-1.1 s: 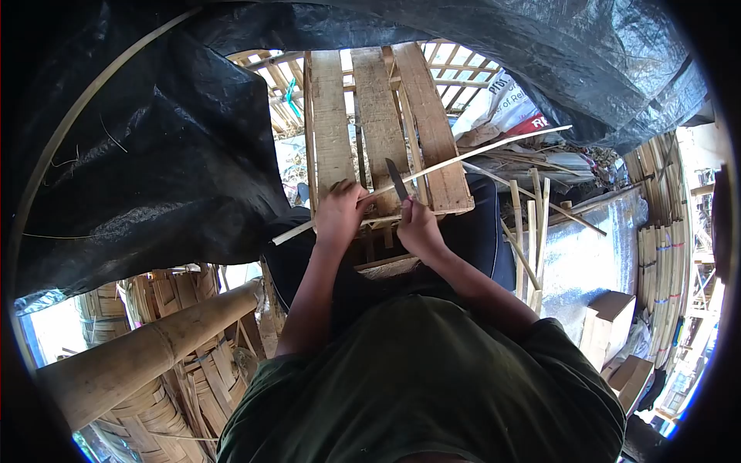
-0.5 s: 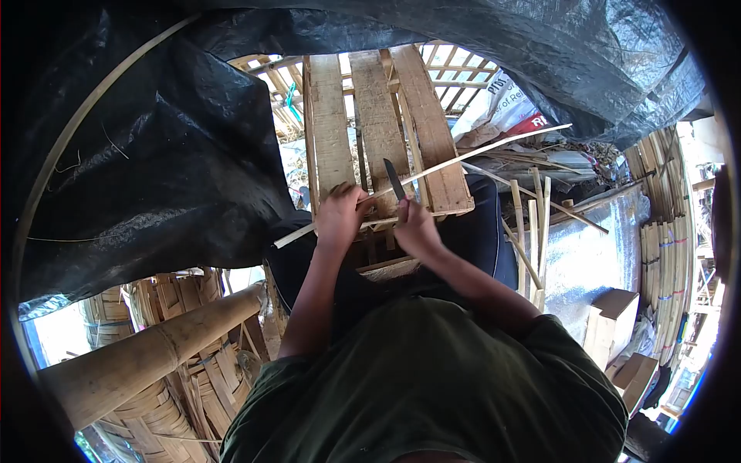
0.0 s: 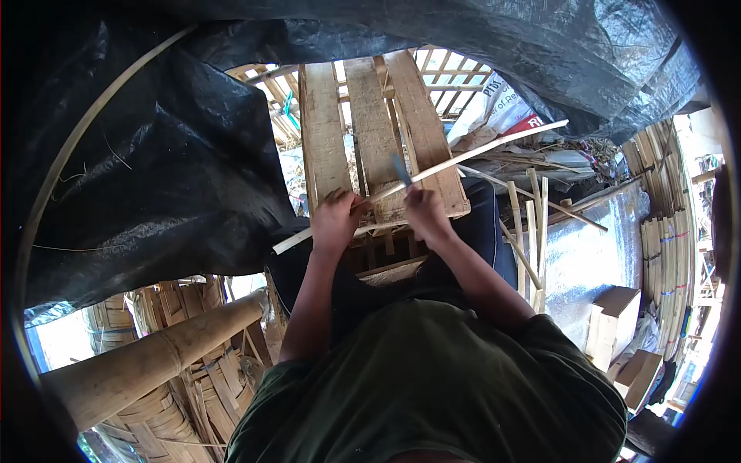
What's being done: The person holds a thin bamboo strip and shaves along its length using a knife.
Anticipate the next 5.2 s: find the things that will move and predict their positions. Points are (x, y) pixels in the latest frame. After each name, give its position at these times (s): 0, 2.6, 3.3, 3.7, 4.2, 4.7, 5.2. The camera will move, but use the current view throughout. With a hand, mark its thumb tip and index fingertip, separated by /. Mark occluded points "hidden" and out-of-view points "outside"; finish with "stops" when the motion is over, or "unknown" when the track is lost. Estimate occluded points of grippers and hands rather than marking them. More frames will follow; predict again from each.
thin bamboo strip: (421, 176) (430, 159) (426, 161) stops
knife with pink handle: (406, 181) (417, 171) (433, 169) (452, 154) (417, 177) (393, 188) (407, 151)
left hand: (368, 204)/(355, 204) (370, 190)/(367, 185) (371, 190)/(365, 188) stops
right hand: (410, 187)/(409, 210) (426, 181)/(426, 186) (433, 177)/(426, 188) (434, 170)/(428, 181) (417, 186)/(411, 199) (394, 198)/(389, 214) (401, 166)/(401, 180)

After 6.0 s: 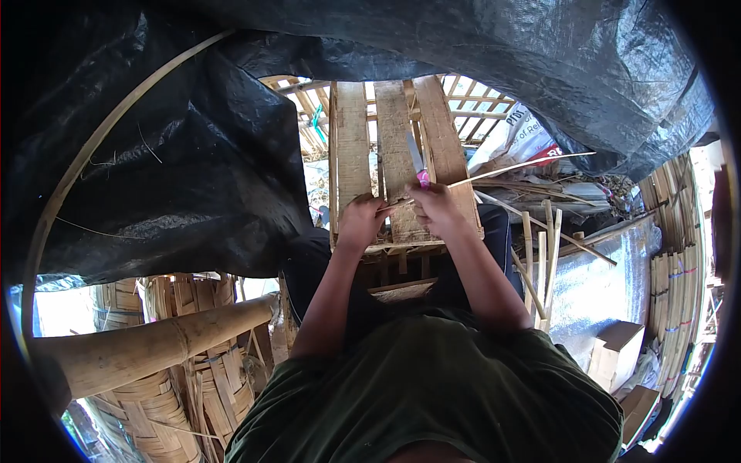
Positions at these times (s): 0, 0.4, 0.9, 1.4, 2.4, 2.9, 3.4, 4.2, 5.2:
thin bamboo strip: (450, 186) (450, 188) (456, 182) (470, 171) (462, 182) (445, 176) (441, 180) (456, 191) (463, 190)
knife with pink handle: (419, 166) (447, 135) (461, 192) (495, 182) (464, 175) (528, 191) (474, 175) (487, 172) (495, 173)
left hand: (393, 211)/(383, 207) (394, 210)/(383, 208) (390, 209)/(383, 205) (376, 204)/(369, 198) (368, 217)/(363, 211) (303, 226)/(300, 222) (290, 233)/(287, 227) (420, 209)/(414, 206) (431, 208)/(424, 206)
right hand: (410, 185)/(411, 193) (434, 154)/(438, 159) (475, 196)/(474, 200) (497, 188)/(498, 185) (477, 182)/(472, 176) (513, 200)/(522, 200) (473, 183)/(475, 172) (487, 185)/(490, 178) (494, 178)/(491, 193)

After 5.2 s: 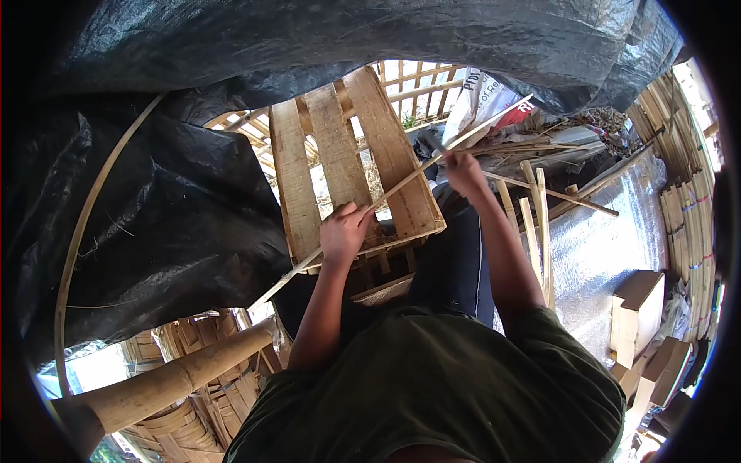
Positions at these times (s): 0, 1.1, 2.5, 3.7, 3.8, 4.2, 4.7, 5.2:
knife with pink handle: (442, 152) (424, 161) (431, 152) (448, 151) (427, 163) (446, 148) stops

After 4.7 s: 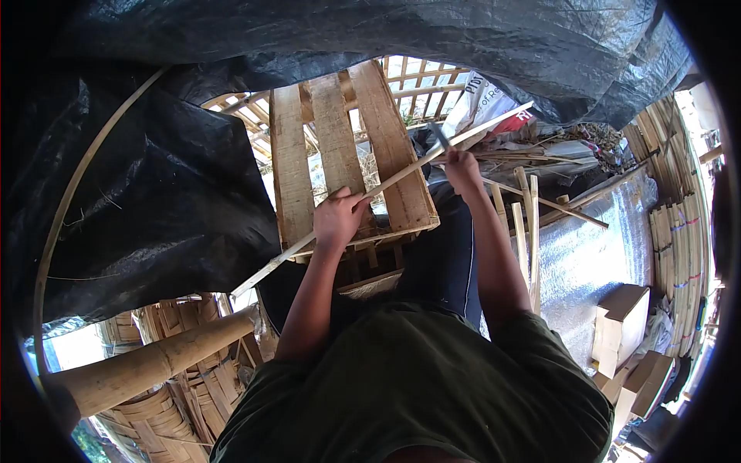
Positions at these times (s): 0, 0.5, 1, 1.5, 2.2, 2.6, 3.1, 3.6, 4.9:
thin bamboo strip: (391, 181) (390, 180) (392, 179) (393, 179) (403, 173) (403, 165) stops
knife with pink handle: (446, 145) (447, 147) (447, 150) (443, 154) (445, 134) (459, 135) (443, 143) (443, 140) (485, 127)
left hand: (371, 200)/(361, 197) (368, 199)/(359, 198) (370, 199)/(360, 198) (370, 200)/(361, 199) (342, 215)/(336, 208) (335, 207)/(328, 206) stops
right hand: (438, 156)/(437, 171) (446, 151)/(441, 166) (442, 161)/(440, 173) (438, 162)/(437, 179) (432, 140)/(439, 159) (458, 140)/(453, 155) (452, 145)/(449, 161) (453, 143)/(445, 156) (485, 131)/(480, 146)

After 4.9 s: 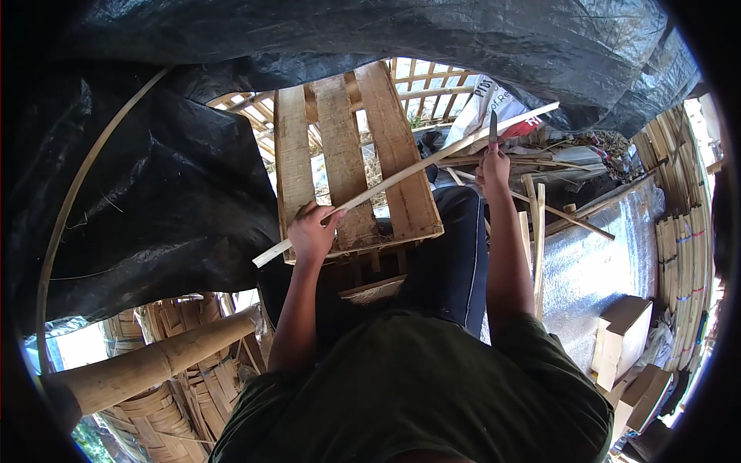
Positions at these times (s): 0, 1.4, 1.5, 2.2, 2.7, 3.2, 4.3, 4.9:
thin bamboo strip: (408, 172) (406, 173) (404, 174) (401, 176) (395, 178) (390, 180) (421, 165) (419, 166)
knife with pink handle: (493, 134) (444, 159) (477, 143) (460, 156) (470, 152) (471, 151) (456, 152) (443, 158)
left hand: (342, 212)/(332, 212) (341, 212)/(331, 212) (340, 213)/(330, 213) (340, 214)/(330, 214) (339, 214)/(330, 214) (340, 214)/(329, 214) (362, 196)/(352, 197) (363, 196)/(352, 197)
right hand: (493, 139)/(487, 154) (455, 160)/(451, 171) (456, 159)/(452, 171) (468, 156)/(466, 172) (463, 162)/(460, 179) (467, 154)/(465, 166) (457, 157)/(453, 171) (443, 163)/(444, 181)

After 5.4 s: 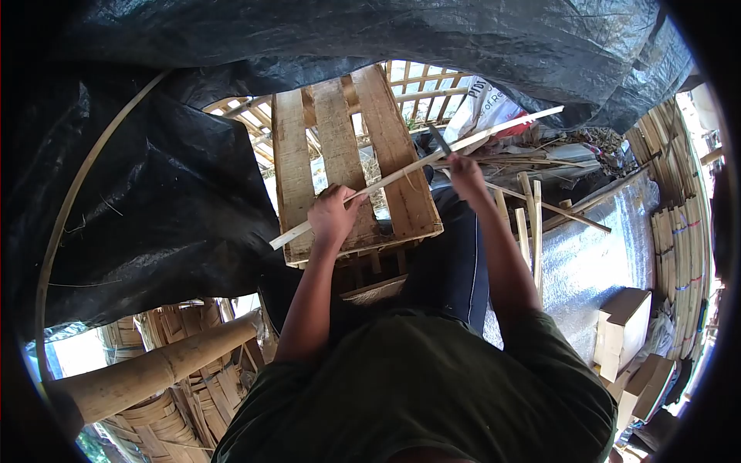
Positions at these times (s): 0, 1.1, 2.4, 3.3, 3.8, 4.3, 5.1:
knife with pink handle: (446, 149) (467, 148) (440, 158) (421, 166) (429, 153) (450, 146) (424, 164)
right hand: (454, 153)/(451, 165) (454, 151)/(447, 162) (446, 157)/(440, 171) (423, 170)/(427, 186) (418, 168)/(433, 172) (434, 177)/(444, 169) (435, 163)/(435, 178)

